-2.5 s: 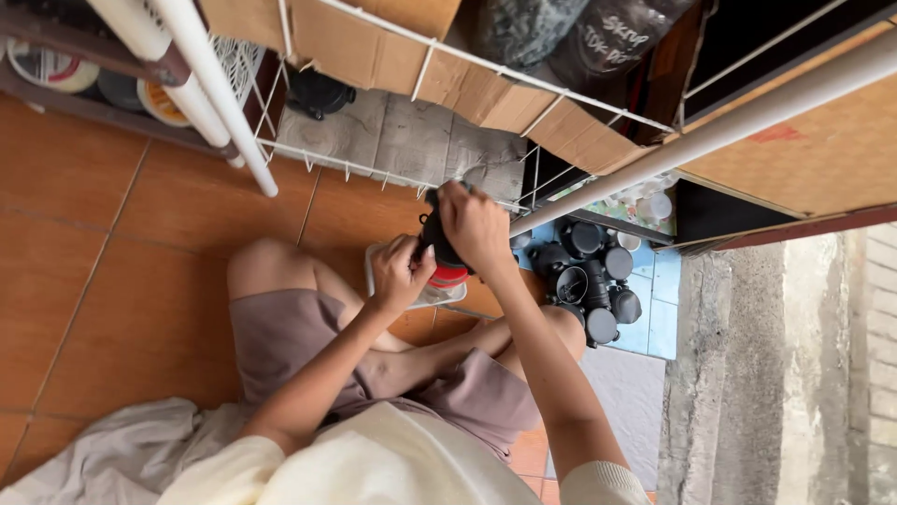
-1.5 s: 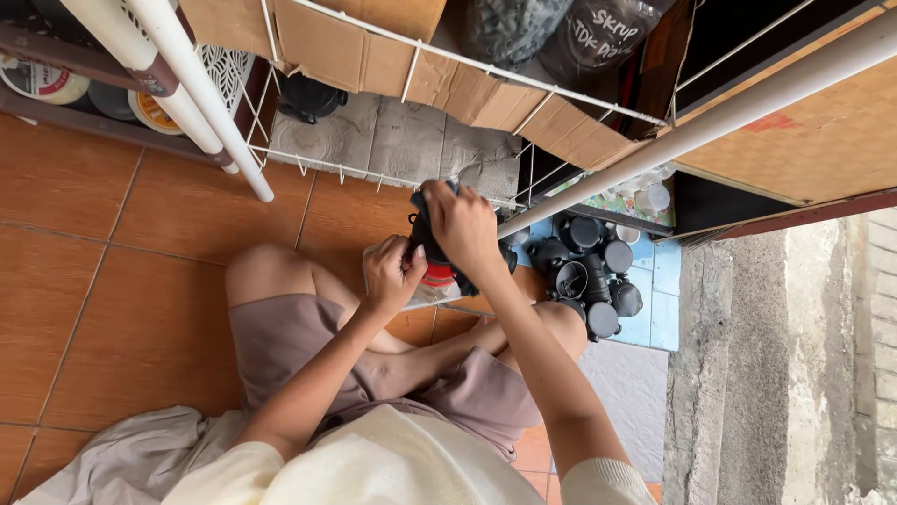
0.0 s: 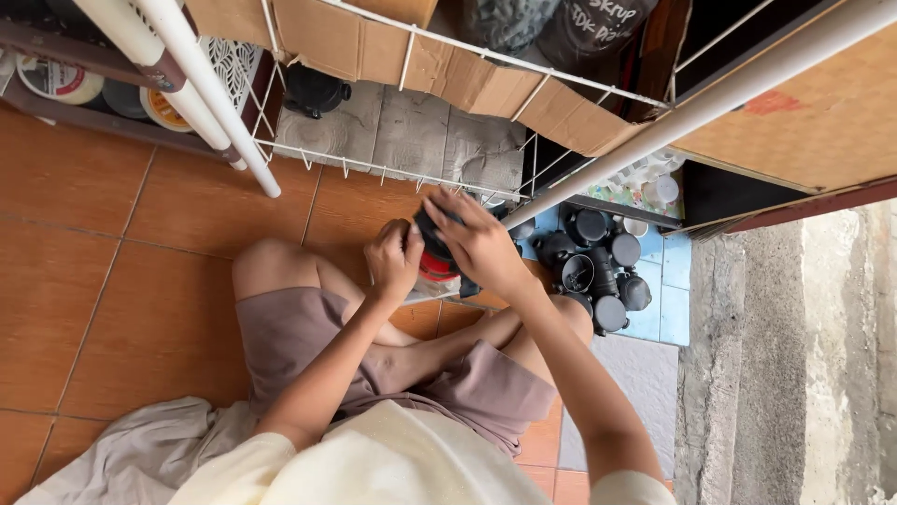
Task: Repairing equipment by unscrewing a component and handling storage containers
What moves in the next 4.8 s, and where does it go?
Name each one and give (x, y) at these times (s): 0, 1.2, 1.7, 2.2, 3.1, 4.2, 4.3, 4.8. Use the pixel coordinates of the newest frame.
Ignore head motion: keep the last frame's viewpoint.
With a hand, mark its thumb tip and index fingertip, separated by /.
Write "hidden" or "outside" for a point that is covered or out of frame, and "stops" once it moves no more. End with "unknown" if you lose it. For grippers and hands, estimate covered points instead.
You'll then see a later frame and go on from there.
black round junction box: (439, 230) (443, 228) (425, 217) (441, 230) (447, 227) (450, 229) (449, 229) (441, 224)
dark wiping cloth: (471, 252) (478, 215) (458, 203) (478, 230) (481, 226) (429, 230) (429, 228) (442, 197)
right hand: (436, 229)/(421, 202) (453, 233)/(433, 216) (424, 209)/(396, 172) (448, 247)/(428, 223) (465, 187)/(458, 185) (433, 228)/(427, 204) (434, 213)/(430, 189) (431, 183)/(431, 160)

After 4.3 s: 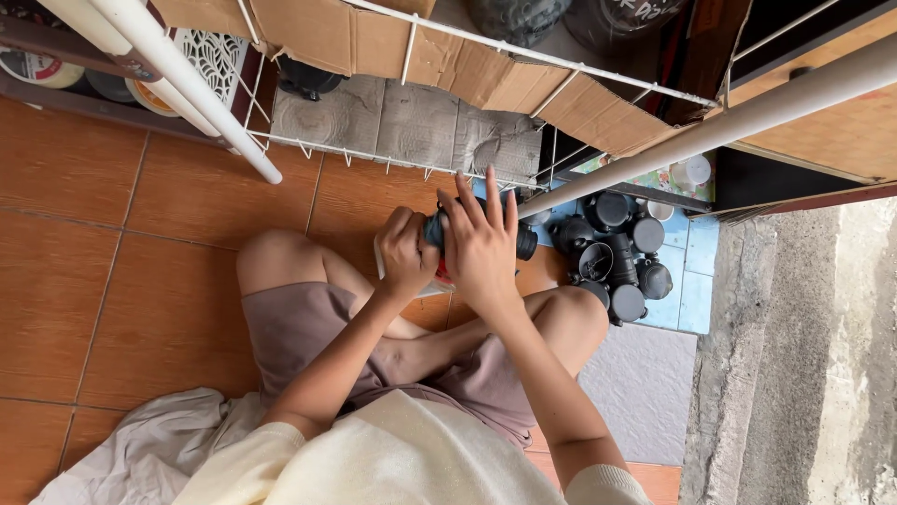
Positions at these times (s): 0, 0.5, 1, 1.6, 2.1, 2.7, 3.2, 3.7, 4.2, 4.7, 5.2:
dark wiping cloth: (439, 231) (453, 196) (447, 197) (467, 216) (428, 191) (497, 204) (459, 171) (492, 255) (428, 189) (509, 181) (486, 213)
left hand: (424, 225)/(426, 241) (425, 218)/(423, 234) (422, 226)/(422, 240) (424, 218)/(422, 233) (425, 221)/(425, 239) (434, 226)/(427, 244) (432, 225)/(425, 242) (435, 225)/(427, 245) stops
right hand: (444, 214)/(439, 189) (441, 181)/(441, 155) (427, 220)/(436, 163) (451, 234)/(422, 198) (431, 191)/(411, 172) (507, 188)/(503, 177) (459, 158)/(464, 160) (505, 219)/(498, 225) (421, 175)/(425, 174) (516, 148)/(516, 165) (486, 180)/(483, 195)

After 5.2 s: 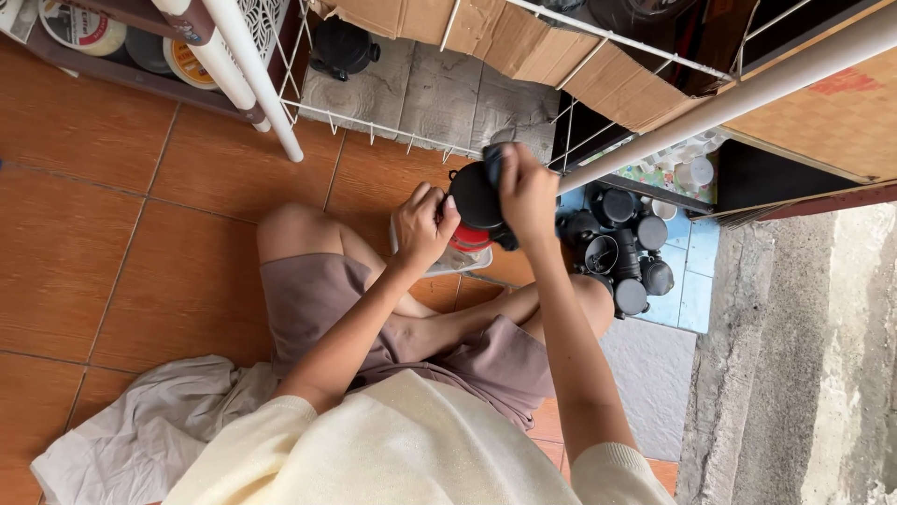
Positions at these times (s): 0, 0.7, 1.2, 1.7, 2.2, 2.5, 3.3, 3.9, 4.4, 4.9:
black round junction box: (479, 195) (485, 188) (468, 191) (469, 188) (464, 158) (434, 137) (429, 149) (355, 52) (351, 63) (349, 65)
dark wiping cloth: (500, 182) (521, 244) (446, 187) (506, 193) (509, 232) (496, 216) (492, 169) (420, 106) (420, 112) (411, 107)
left hand: (453, 198)/(442, 215) (451, 178)/(446, 222) (431, 190)/(431, 213) (435, 182)/(428, 217) (421, 171)/(436, 201) (398, 166)/(423, 177) (433, 134)/(414, 114) (357, 41)/(315, 22) (367, 88)/(331, 35) (367, 87)/(327, 43)
right hand: (503, 150)/(499, 166) (531, 184)/(528, 188) (430, 188)/(421, 160) (517, 152)/(509, 152) (506, 177)/(504, 162) (454, 175)/(462, 159) (462, 150)/(461, 144) (378, 65)/(386, 63) (370, 76)/(373, 71) (372, 77)/(376, 71)

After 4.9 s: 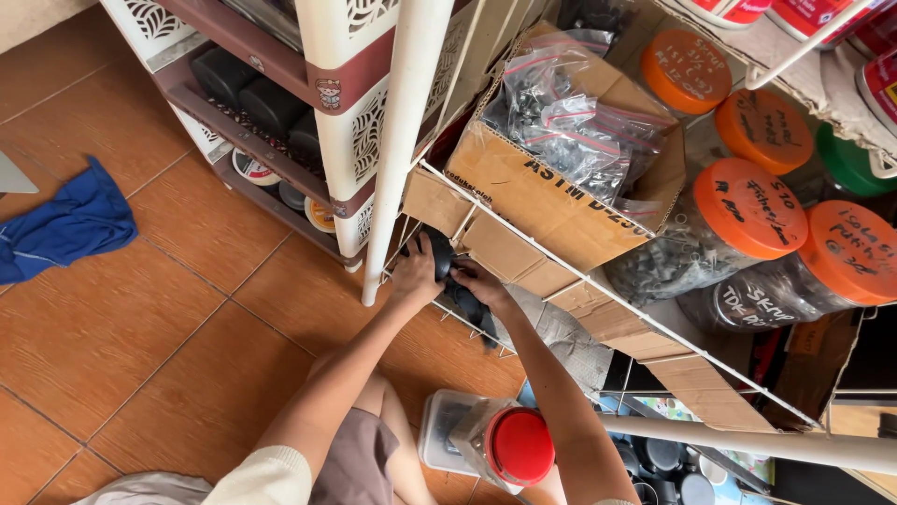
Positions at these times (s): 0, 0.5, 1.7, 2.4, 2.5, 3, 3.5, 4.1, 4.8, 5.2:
black round junction box: (433, 254) (432, 251) (436, 247) (450, 255) (447, 253) (447, 252) (445, 249) (443, 247) (423, 298) (423, 298)
dark wiping cloth: (472, 306) (471, 302) (478, 307) (470, 307) (472, 300) (469, 299) (475, 301) (488, 301) (551, 417) outside
left hand: (441, 279)/(422, 233) (445, 279)/(426, 228) (442, 278)/(430, 230) (446, 283)/(441, 245) (447, 284)/(443, 244) (444, 281)/(445, 243) (449, 282)/(446, 238) (456, 279)/(452, 240) (540, 371)/(544, 360) (628, 481)/(647, 452)
right hand: (448, 270)/(452, 261) (443, 267)/(447, 261) (460, 277)/(468, 271) (456, 269)/(464, 265) (465, 256)/(472, 261) (460, 258)/(465, 260) (463, 264)/(464, 264) (483, 261)/(482, 264) (554, 365)/(552, 355) (657, 468)/(645, 446)

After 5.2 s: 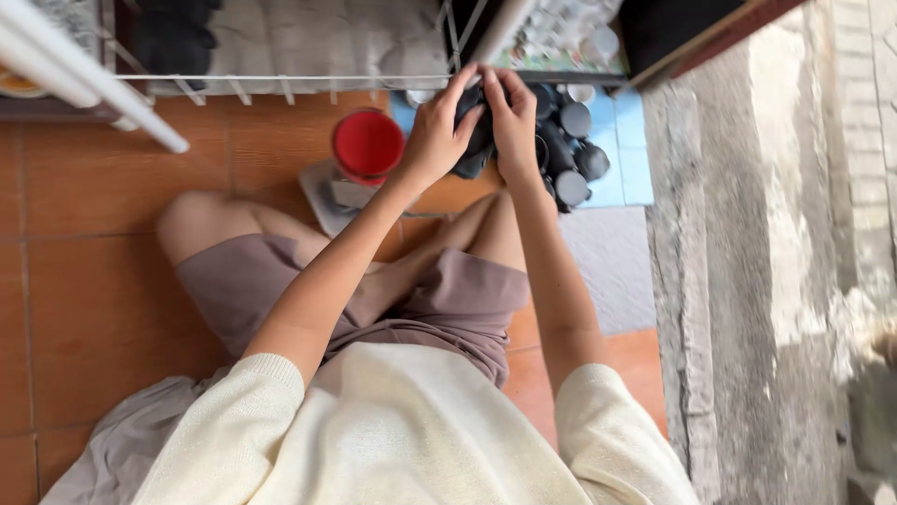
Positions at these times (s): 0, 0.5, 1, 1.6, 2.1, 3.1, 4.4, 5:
dark wiping cloth: (475, 133) (504, 225) (531, 231) (490, 245) (490, 245) (490, 245) (514, 231) (429, 165)
black round junction box: (569, 189) (569, 189) (596, 258) (589, 252) (529, 194) (417, 199) (424, 181) (419, 173)
left hand: (477, 111)/(472, 64) (502, 198)/(501, 196) (537, 238)/(535, 225) (557, 223)/(548, 218) (537, 231)/(517, 141) (429, 226)/(391, 166) (441, 213)/(405, 136) (454, 220)/(420, 145)
right hand: (488, 78)/(476, 70) (533, 198)/(530, 193) (577, 249)/(616, 259) (583, 248)/(606, 250) (521, 227)/(554, 212) (541, 196)/(527, 205) (528, 221)/(526, 215) (436, 157)/(416, 140)

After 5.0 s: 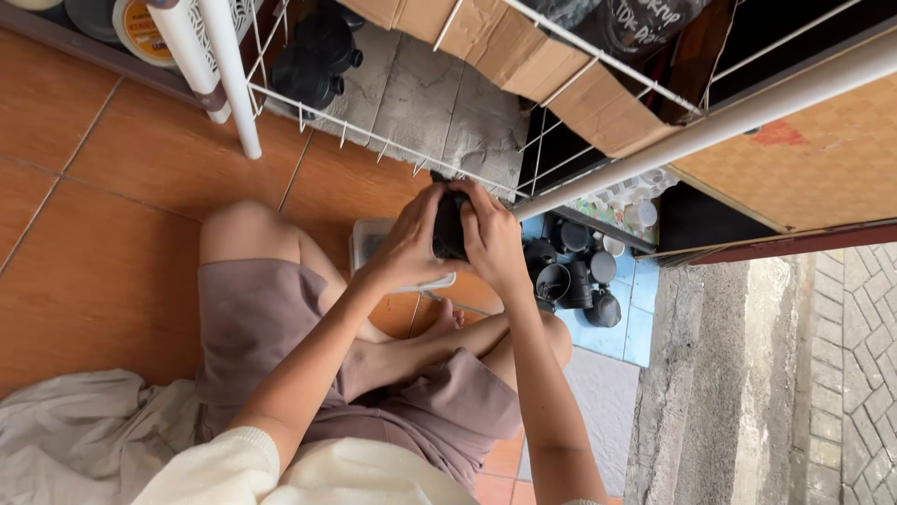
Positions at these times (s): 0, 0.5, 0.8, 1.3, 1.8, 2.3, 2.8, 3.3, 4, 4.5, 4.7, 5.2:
dark wiping cloth: (455, 210) (483, 218) (482, 233) (480, 205) (456, 221) (448, 211) (447, 210) (446, 222) (436, 214) (433, 204) (429, 202) (421, 237)
black round junction box: (450, 224) (456, 223) (455, 226) (456, 228) (444, 233) (438, 227) (437, 230) (435, 233) (422, 223) (415, 220) (417, 218) (406, 214)
clear jar with red lid: (428, 254) (428, 254) (428, 254) (428, 254) (428, 254) (428, 254) (428, 254) (417, 245) (409, 229) (407, 252) (407, 252) hidden
clear rectangular plastic container: (399, 255) (399, 255) (399, 255) (399, 255) (399, 255) (399, 255) (399, 255) (381, 259) (384, 259) (366, 242) stops
left hand: (472, 271)/(449, 188) (467, 272)/(444, 174) (432, 197)/(453, 190) (470, 255)/(438, 190) (433, 213)/(433, 205) (423, 211)/(427, 217) (460, 286)/(413, 215) (431, 287)/(408, 212) (393, 263)/(415, 181) (393, 194)/(415, 196) (400, 198)/(419, 194) (382, 187)/(397, 192)
right hand: (468, 207)/(449, 185) (491, 184)/(473, 162) (504, 221)/(491, 199) (499, 196)/(500, 171) (457, 210)/(468, 187) (442, 219)/(441, 197) (439, 219)/(437, 201) (440, 216)/(440, 197) (433, 213)/(431, 192) (432, 205)/(426, 186) (425, 212)/(428, 186) (397, 154)/(409, 158)

